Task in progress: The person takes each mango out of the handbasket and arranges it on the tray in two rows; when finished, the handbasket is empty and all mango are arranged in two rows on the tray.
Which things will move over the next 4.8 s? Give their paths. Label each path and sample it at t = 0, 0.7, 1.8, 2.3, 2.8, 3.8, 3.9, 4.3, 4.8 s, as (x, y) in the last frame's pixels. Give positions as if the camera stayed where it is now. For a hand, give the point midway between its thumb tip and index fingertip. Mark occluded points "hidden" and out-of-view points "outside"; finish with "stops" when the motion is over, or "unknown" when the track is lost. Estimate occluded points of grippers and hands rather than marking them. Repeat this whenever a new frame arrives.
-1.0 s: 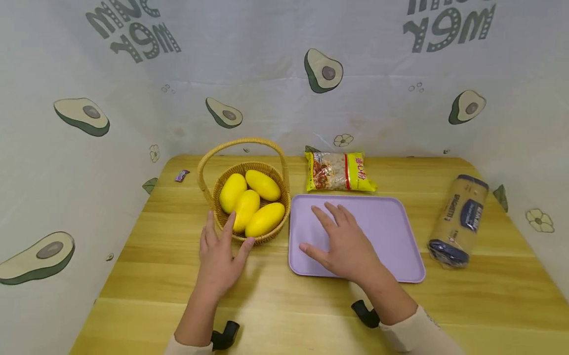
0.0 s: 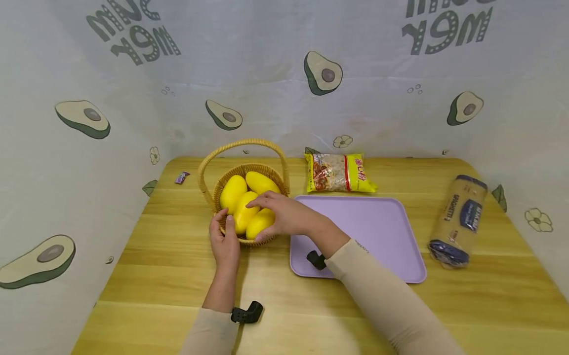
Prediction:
yellow mango: (260, 224) (262, 223) (262, 207) (276, 205) (292, 244) (305, 205) stops
right hand: (260, 225) (267, 226) (267, 205) (283, 198) (300, 238) (314, 188) stops

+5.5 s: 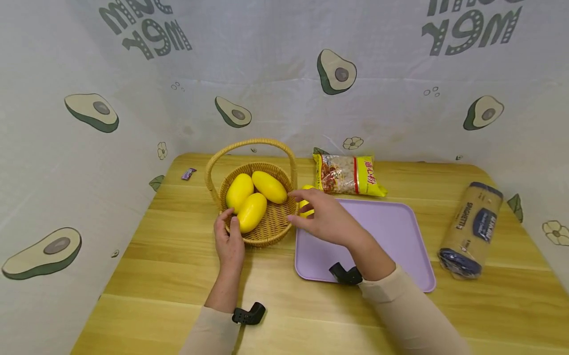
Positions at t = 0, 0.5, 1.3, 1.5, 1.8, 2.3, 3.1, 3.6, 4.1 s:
yellow mango: (252, 213) (252, 213) (247, 211) (247, 211) (247, 212) (248, 214) (289, 221) (332, 212) (356, 199)
right hand: (298, 208) (254, 198) (250, 199) (251, 200) (252, 201) (254, 201) (294, 211) (342, 199) (367, 183)

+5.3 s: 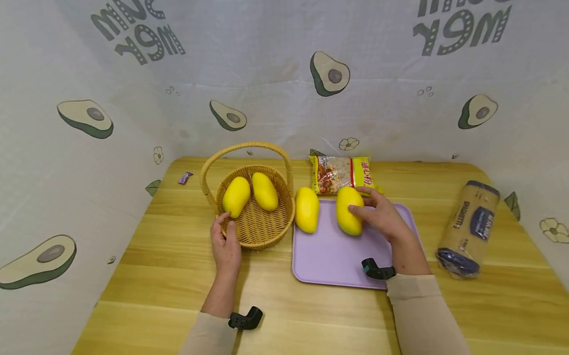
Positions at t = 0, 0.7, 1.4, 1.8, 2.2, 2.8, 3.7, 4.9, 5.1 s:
yellow mango: (265, 191) (265, 191) (265, 191) (265, 191) (265, 191) (265, 191) (260, 188) (249, 183) (250, 186)
right hand: (364, 198) (369, 199) (373, 191) (328, 208) (270, 225) (261, 189) (267, 188) (260, 184) (258, 186)

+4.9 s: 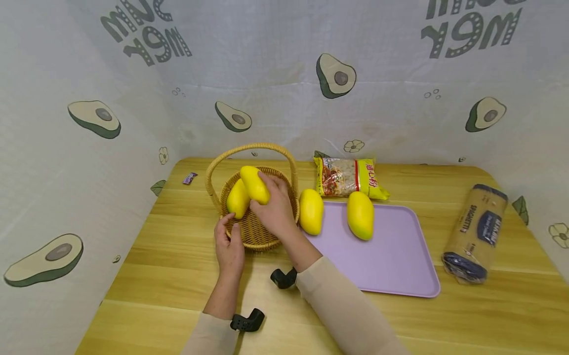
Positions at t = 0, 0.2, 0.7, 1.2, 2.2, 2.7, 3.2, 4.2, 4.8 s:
yellow mango: (254, 184) (255, 187) (257, 200) (260, 227) (326, 233) (319, 243) (312, 258) stops
right hand: (265, 186) (263, 188) (268, 190) (275, 220) (337, 217) (328, 227) (317, 240) stops

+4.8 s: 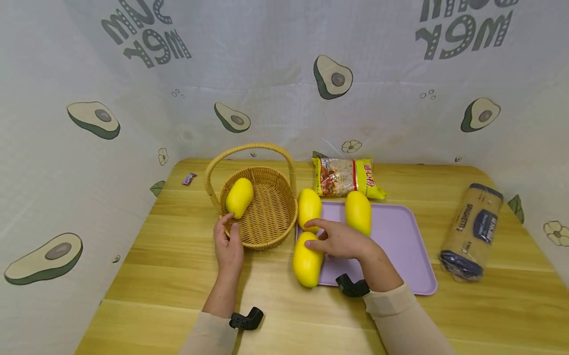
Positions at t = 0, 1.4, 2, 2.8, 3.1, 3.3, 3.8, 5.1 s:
yellow mango: (308, 259) (310, 244) stops
yellow mango: (239, 197) (239, 197) (238, 197) (238, 196) (237, 196) (237, 195) (242, 190) (282, 245)
right hand: (315, 239) (250, 177) (250, 177) (249, 181) (249, 184) (248, 184) (254, 178) (280, 232)

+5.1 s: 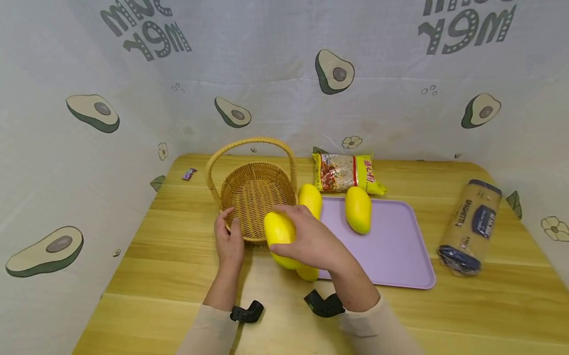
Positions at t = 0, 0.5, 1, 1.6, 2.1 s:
yellow mango: (283, 240) (328, 235) (349, 248) (354, 255) (355, 255)
right hand: (281, 227) (330, 220) (353, 233) (359, 241) (360, 240)

